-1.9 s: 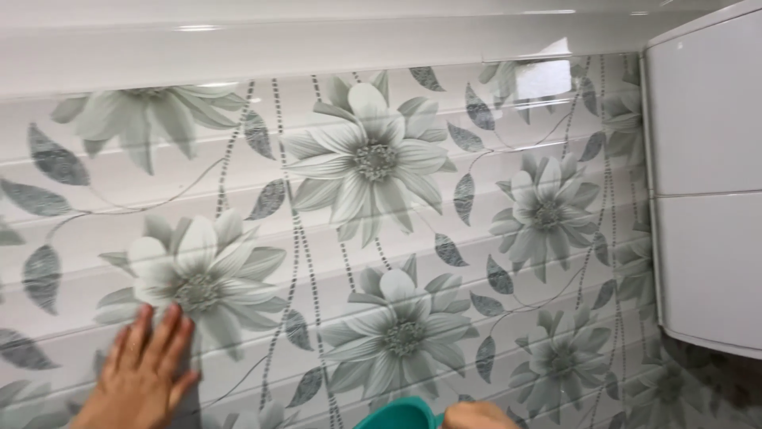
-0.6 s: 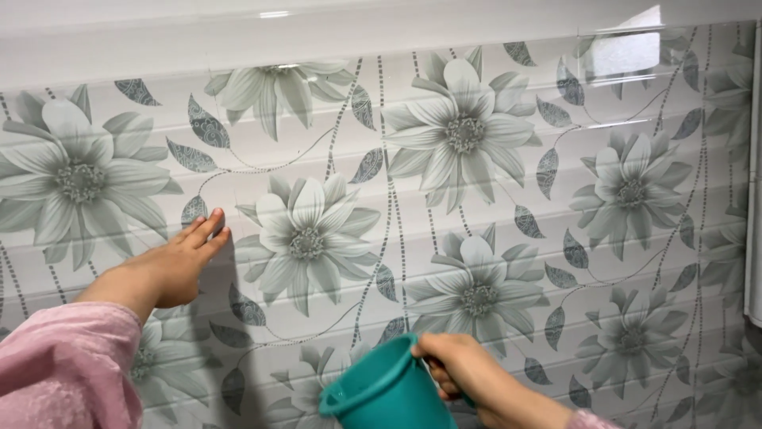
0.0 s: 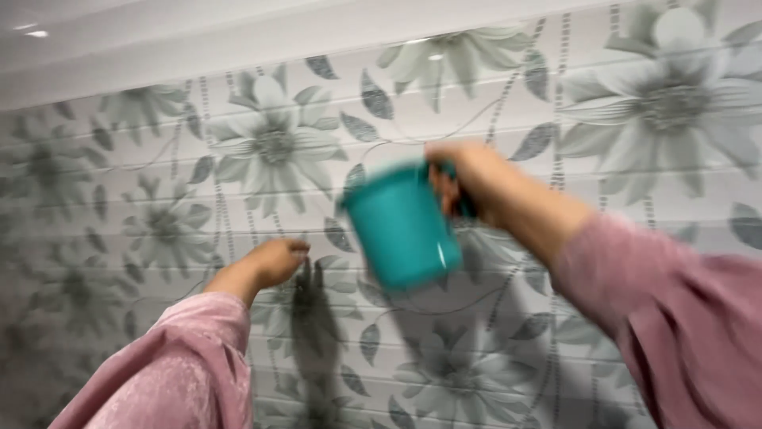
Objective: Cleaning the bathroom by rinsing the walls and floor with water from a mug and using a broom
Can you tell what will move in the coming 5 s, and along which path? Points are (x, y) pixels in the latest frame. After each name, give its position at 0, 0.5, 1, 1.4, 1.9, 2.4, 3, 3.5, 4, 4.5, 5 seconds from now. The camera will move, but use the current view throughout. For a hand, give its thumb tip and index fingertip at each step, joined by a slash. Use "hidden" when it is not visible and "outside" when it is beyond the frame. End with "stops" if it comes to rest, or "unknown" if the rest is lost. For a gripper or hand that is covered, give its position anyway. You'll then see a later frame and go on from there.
teal plastic mug with spout: (402, 224) (382, 257) (453, 407) (425, 312) (490, 378) (562, 349) outside outside hidden hidden hidden
left hand: (301, 255)/(307, 249) (304, 201)/(303, 216) (342, 286)/(332, 280) (341, 306)/(333, 314) (405, 302)/(381, 295) (476, 331)/(475, 343) outside outside unknown
right hand: (422, 158)/(432, 180) (410, 189)/(417, 207) (464, 336)/(479, 357) (416, 243)/(429, 264) (533, 329)/(544, 356) (558, 282)/(576, 312) outside unknown

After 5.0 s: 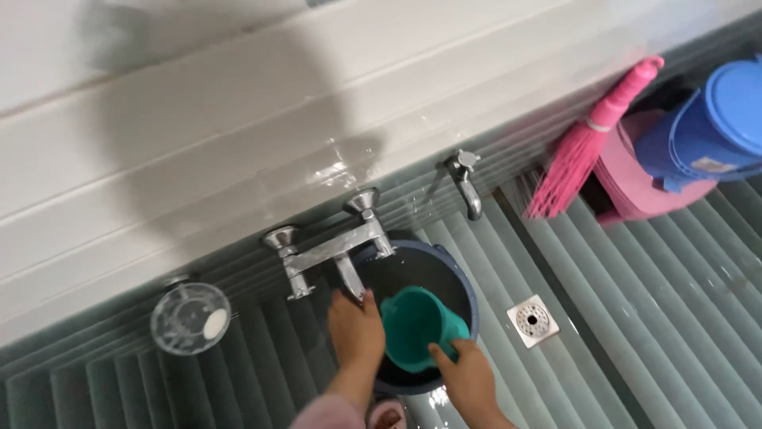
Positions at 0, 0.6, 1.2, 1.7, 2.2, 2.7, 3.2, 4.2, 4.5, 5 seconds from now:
teal plastic mug with spout: (419, 329) (416, 321) (422, 316) (409, 317) (412, 320) (411, 320) (414, 322) (389, 335) (400, 332) (460, 395)
left hand: (366, 291)/(353, 299) (364, 302)/(334, 302) (363, 298)/(335, 298) (361, 297)/(333, 296) (359, 298)/(329, 295) (361, 298)/(329, 294) (360, 300)/(327, 293) (352, 299)/(319, 293) (352, 300)/(319, 292) (338, 269)/(310, 267)
right hand: (431, 344)/(446, 359) (415, 350)/(426, 347) (410, 343)/(432, 346) (400, 354)/(416, 349) (401, 350)/(417, 351) (397, 356)/(415, 355) (404, 357)/(419, 353) (406, 363)/(417, 365) (413, 365)/(408, 366) outside

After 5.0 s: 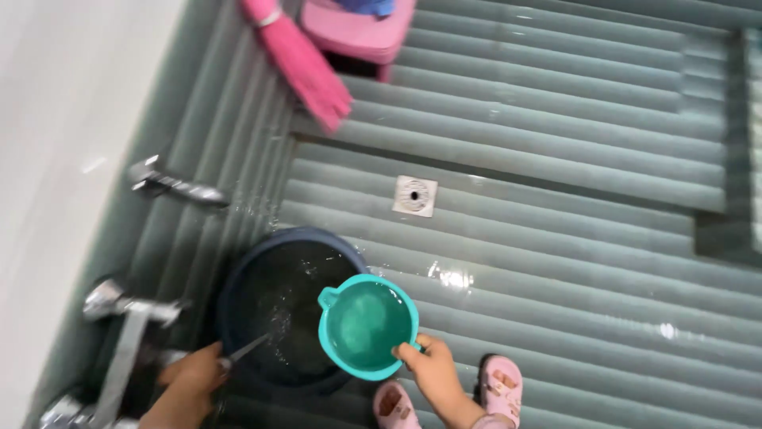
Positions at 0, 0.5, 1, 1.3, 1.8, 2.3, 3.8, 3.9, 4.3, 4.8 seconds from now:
teal plastic mug with spout: (368, 327) (530, 345) (684, 302) (751, 220) outside (677, 149) (354, 274) (344, 284) (315, 286) (317, 299)
right hand: (396, 352)/(407, 361) (551, 382)/(552, 394) (701, 336)/(701, 350) outside outside (698, 121)/(691, 146) (379, 294)/(387, 277) (356, 307)/(362, 287) (331, 315)/(329, 299) (339, 319)/(341, 310)

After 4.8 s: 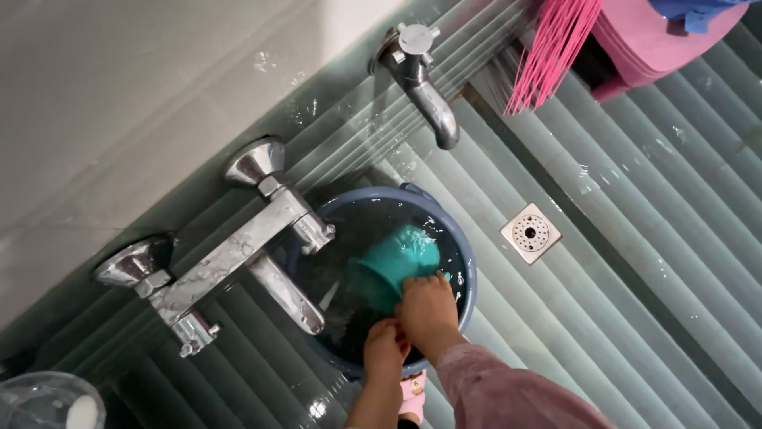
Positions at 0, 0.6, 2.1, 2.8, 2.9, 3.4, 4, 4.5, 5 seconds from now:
teal plastic mug with spout: (395, 267) (419, 288) outside outside outside outside outside outside outside
left hand: (395, 332)/(401, 320) (397, 328)/(373, 325) outside outside outside outside outside outside outside
right hand: (405, 303)/(411, 295) (446, 337)/(441, 338) outside outside outside outside outside outside outside

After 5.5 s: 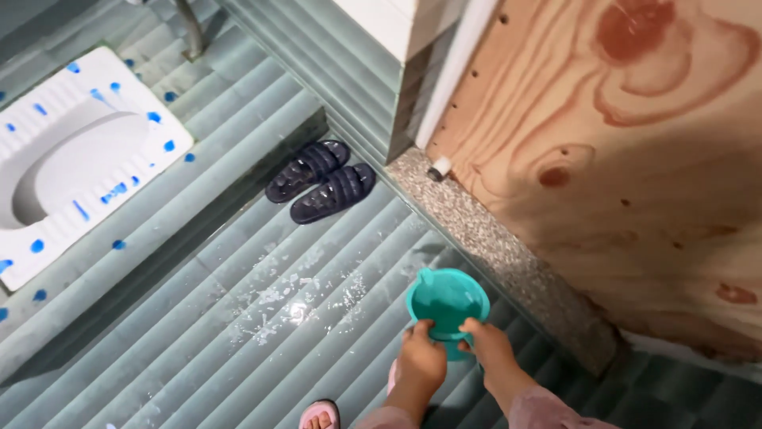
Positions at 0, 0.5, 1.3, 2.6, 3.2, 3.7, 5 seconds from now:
teal plastic mug with spout: (448, 306) (389, 262) (271, 178) (302, 176) (372, 189) (377, 174) (169, 302)
left hand: (435, 344)/(432, 324) (371, 289)/(368, 267) (254, 211)/(245, 195) (273, 204)/(278, 188) (355, 212)/(358, 192) (368, 193)/(362, 178) (126, 337)/(166, 336)
right hand: (463, 326)/(461, 330) (400, 273)/(399, 280) (288, 210)/(288, 213) (311, 203)/(310, 206) (389, 195)/(386, 204) (384, 168)/(396, 180) (100, 324)/(146, 307)

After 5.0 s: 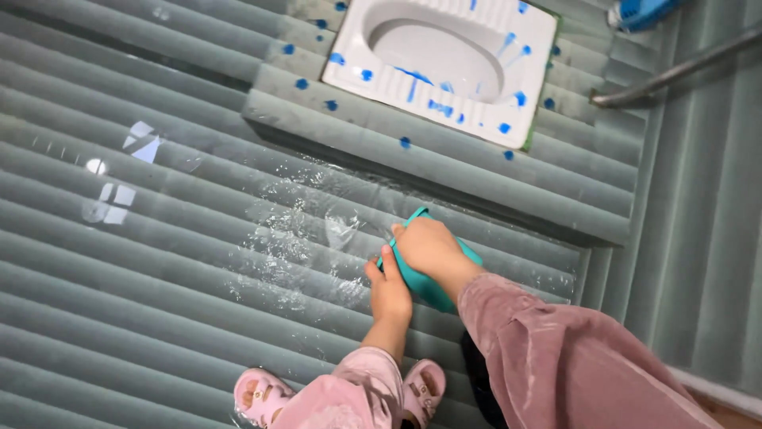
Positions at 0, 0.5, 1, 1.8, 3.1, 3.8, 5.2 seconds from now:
teal plastic mug with spout: (431, 265) (267, 267) (53, 303) outside outside outside (183, 230)
left hand: (384, 246)/(380, 260) (247, 268)/(252, 273) (56, 322)/(70, 319) outside outside outside (132, 272)/(149, 245)
right hand: (395, 227)/(413, 244) (244, 254)/(291, 261) (29, 309)/(71, 308) outside outside outside (186, 257)/(185, 267)

